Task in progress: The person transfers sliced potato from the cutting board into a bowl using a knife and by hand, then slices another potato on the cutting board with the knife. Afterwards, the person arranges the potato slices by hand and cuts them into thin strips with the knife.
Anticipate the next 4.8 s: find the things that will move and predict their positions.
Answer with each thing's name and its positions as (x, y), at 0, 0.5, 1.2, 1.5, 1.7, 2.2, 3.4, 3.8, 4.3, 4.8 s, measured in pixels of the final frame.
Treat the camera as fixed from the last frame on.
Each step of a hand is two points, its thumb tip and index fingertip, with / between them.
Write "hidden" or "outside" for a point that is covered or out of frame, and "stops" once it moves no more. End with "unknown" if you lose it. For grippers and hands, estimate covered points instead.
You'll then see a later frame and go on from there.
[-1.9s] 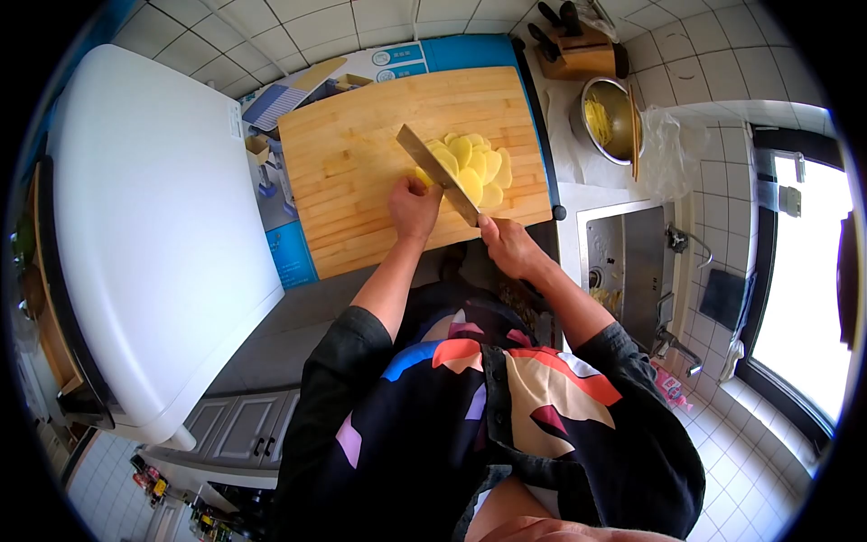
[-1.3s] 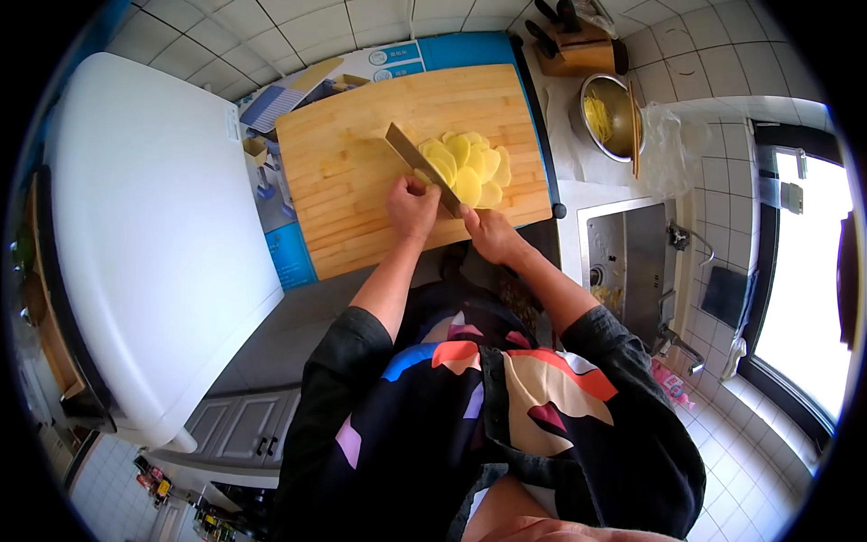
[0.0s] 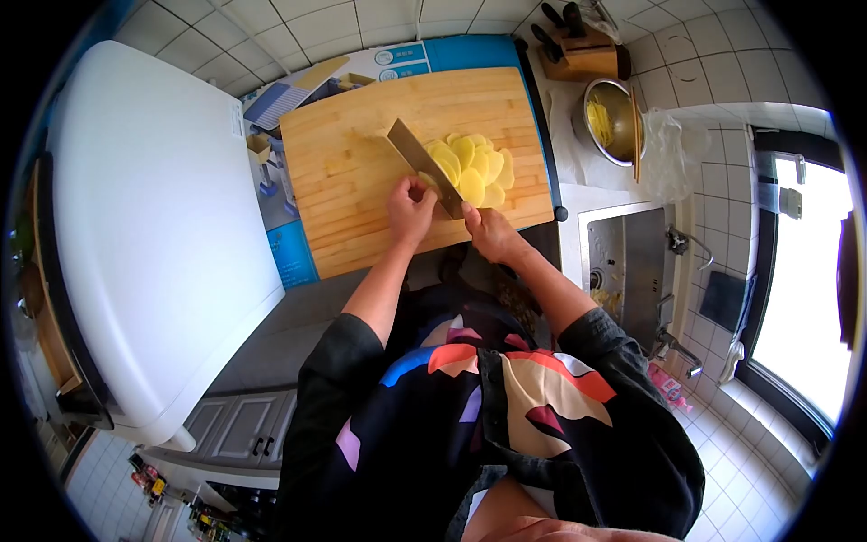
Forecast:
cleaver with black handle: (431, 172) (429, 174) (444, 181) (445, 183) (445, 183) (432, 177) (439, 174) stops
right hand: (464, 207)/(465, 217) (462, 208)/(464, 219) (480, 221)/(485, 244) (481, 218)/(491, 246) (481, 218)/(491, 249) (463, 213)/(469, 235) (474, 211)/(480, 246) (481, 213)/(491, 252) (482, 215)/(492, 254) (478, 217)/(487, 248)

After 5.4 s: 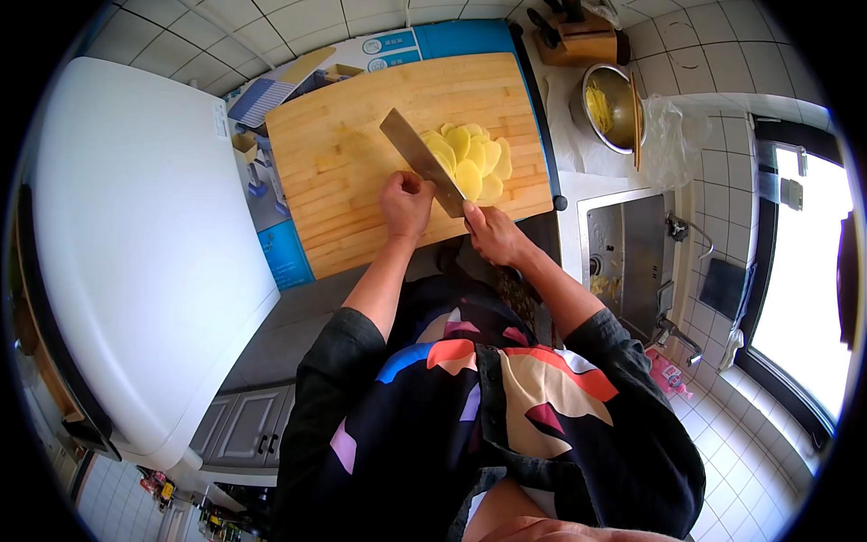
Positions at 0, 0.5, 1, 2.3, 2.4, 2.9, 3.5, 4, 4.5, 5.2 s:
cleaver with black handle: (428, 167) (418, 164) (414, 166) (430, 181) (429, 181) (427, 178) (414, 170) (428, 175) (415, 170) (443, 179)
right hand: (465, 204)/(472, 236) (452, 196)/(460, 222) (449, 202)/(452, 209) (468, 221)/(478, 245) (468, 220)/(478, 244) (465, 213)/(477, 241) (452, 204)/(462, 228) (467, 212)/(472, 237) (451, 206)/(454, 223) (476, 219)/(482, 252)

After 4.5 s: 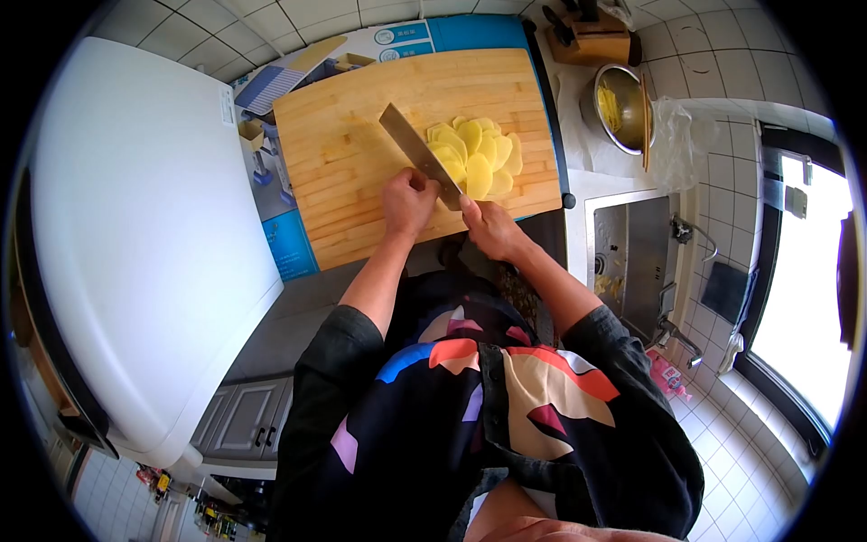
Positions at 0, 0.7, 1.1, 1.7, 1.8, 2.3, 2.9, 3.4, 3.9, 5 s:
cleaver with black handle: (427, 163) (464, 180) (496, 177) (568, 143) (571, 141) (598, 129) stops
left hand: (431, 182)/(424, 186) (428, 178)/(424, 184) (427, 188)/(419, 184) (437, 192)/(426, 174) (438, 193)/(428, 173) (451, 194)/(431, 153) (458, 182)/(444, 132) (457, 180)/(448, 132) (455, 177)/(450, 133) (457, 169)/(454, 125)
right hand: (462, 200)/(463, 217) (486, 213)/(491, 247) (503, 210)/(506, 243) (538, 185)/(559, 184) (539, 184)/(560, 181) (533, 158)/(545, 142) (536, 145)/(536, 135) (537, 155)/(535, 133) (534, 150)/(539, 140) (477, 191)/(496, 164)

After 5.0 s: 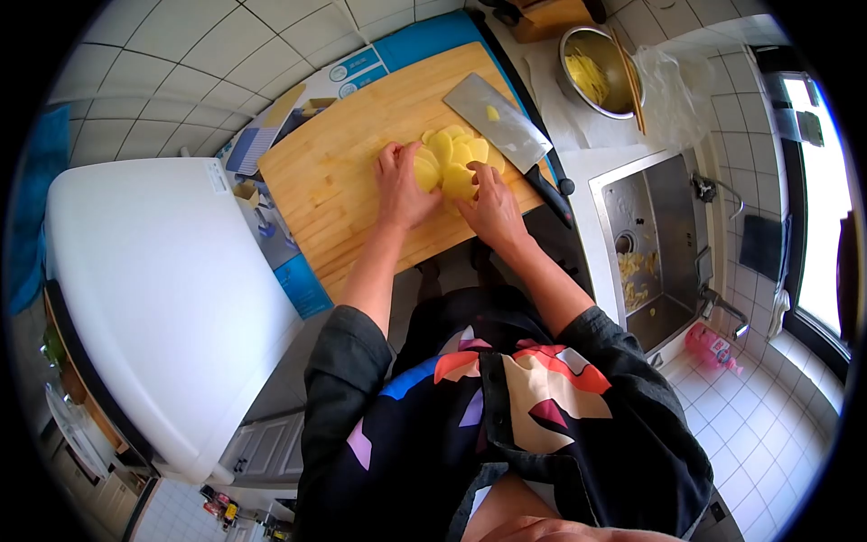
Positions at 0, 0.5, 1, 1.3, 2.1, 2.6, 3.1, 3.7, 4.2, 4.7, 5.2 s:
pile of yellow potato slices: (451, 161) (452, 163) (448, 161) (446, 161) (446, 158) (438, 166) (439, 171) (436, 174) (439, 173) (438, 173) (452, 159)
right hand: (458, 202)/(470, 170) (455, 206)/(472, 181) (466, 179)/(475, 174) (464, 172)/(474, 166) (440, 168)/(445, 164) (446, 145)/(446, 143) (438, 144)/(439, 139) (433, 157)/(437, 159) (431, 155)/(424, 153) (414, 152)/(408, 132) (458, 184)/(487, 161)

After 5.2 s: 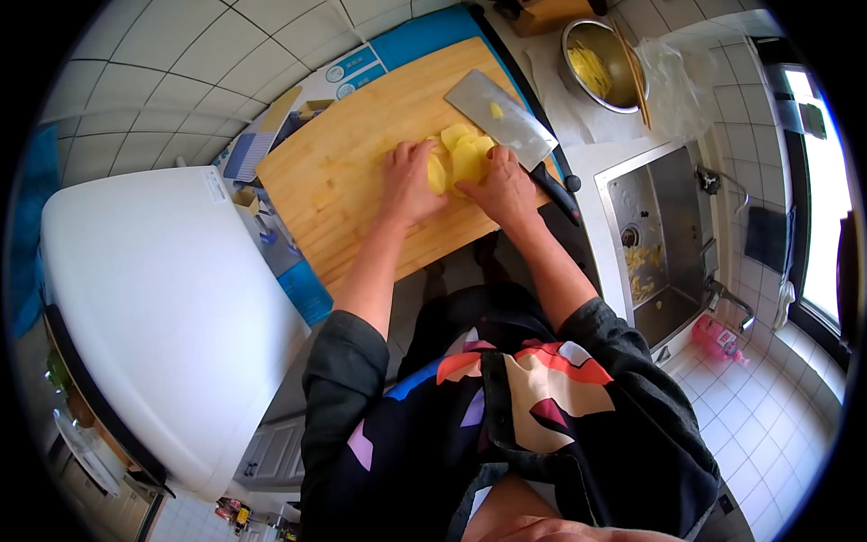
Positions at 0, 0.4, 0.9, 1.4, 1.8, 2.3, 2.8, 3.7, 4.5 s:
left hand: (443, 191)/(435, 144) (440, 196)/(434, 154) (436, 202)/(433, 164) (432, 204)/(425, 168) (440, 201)/(438, 161) (441, 200)/(444, 157) (442, 202)/(442, 154) (455, 200)/(438, 141) (456, 195)/(436, 137)
right hand: (463, 184)/(492, 159) (479, 195)/(504, 168) (468, 190)/(493, 171) (468, 186)/(479, 175) (498, 200)/(511, 182) (494, 173)/(503, 162) (474, 157)/(473, 145) (470, 151)/(462, 135) (477, 176)/(478, 164)

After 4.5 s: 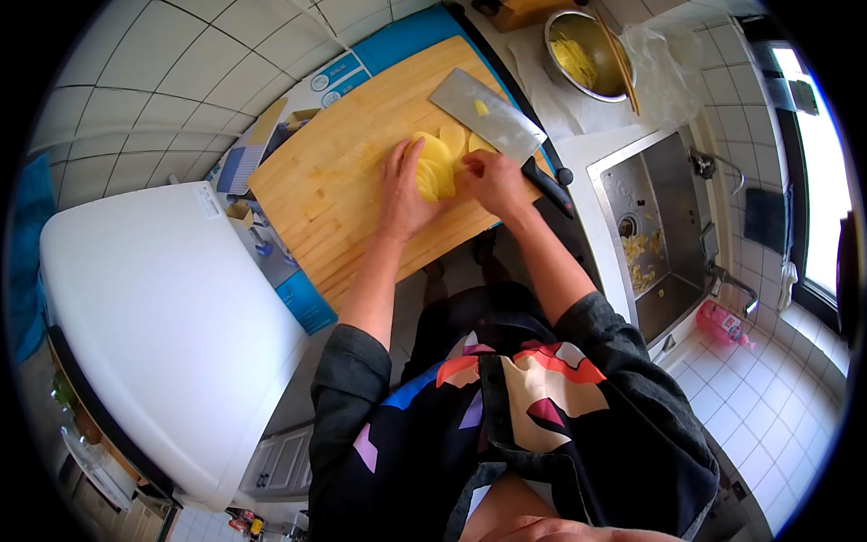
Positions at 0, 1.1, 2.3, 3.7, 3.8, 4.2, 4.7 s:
pile of yellow potato slices: (438, 161) (440, 161) (437, 162) (422, 170) stops
left hand: (447, 196)/(422, 139) (446, 196)/(423, 143) (447, 195)/(418, 142) (436, 213)/(386, 156) (428, 226)/(385, 166) (402, 235)/(377, 200) (395, 229)/(378, 209)
right hand: (466, 175)/(467, 163) (475, 169)/(496, 154) (468, 149)/(471, 143) (453, 154)/(455, 142) (451, 151)/(450, 138) (436, 211)/(433, 202) (416, 219)/(415, 206)

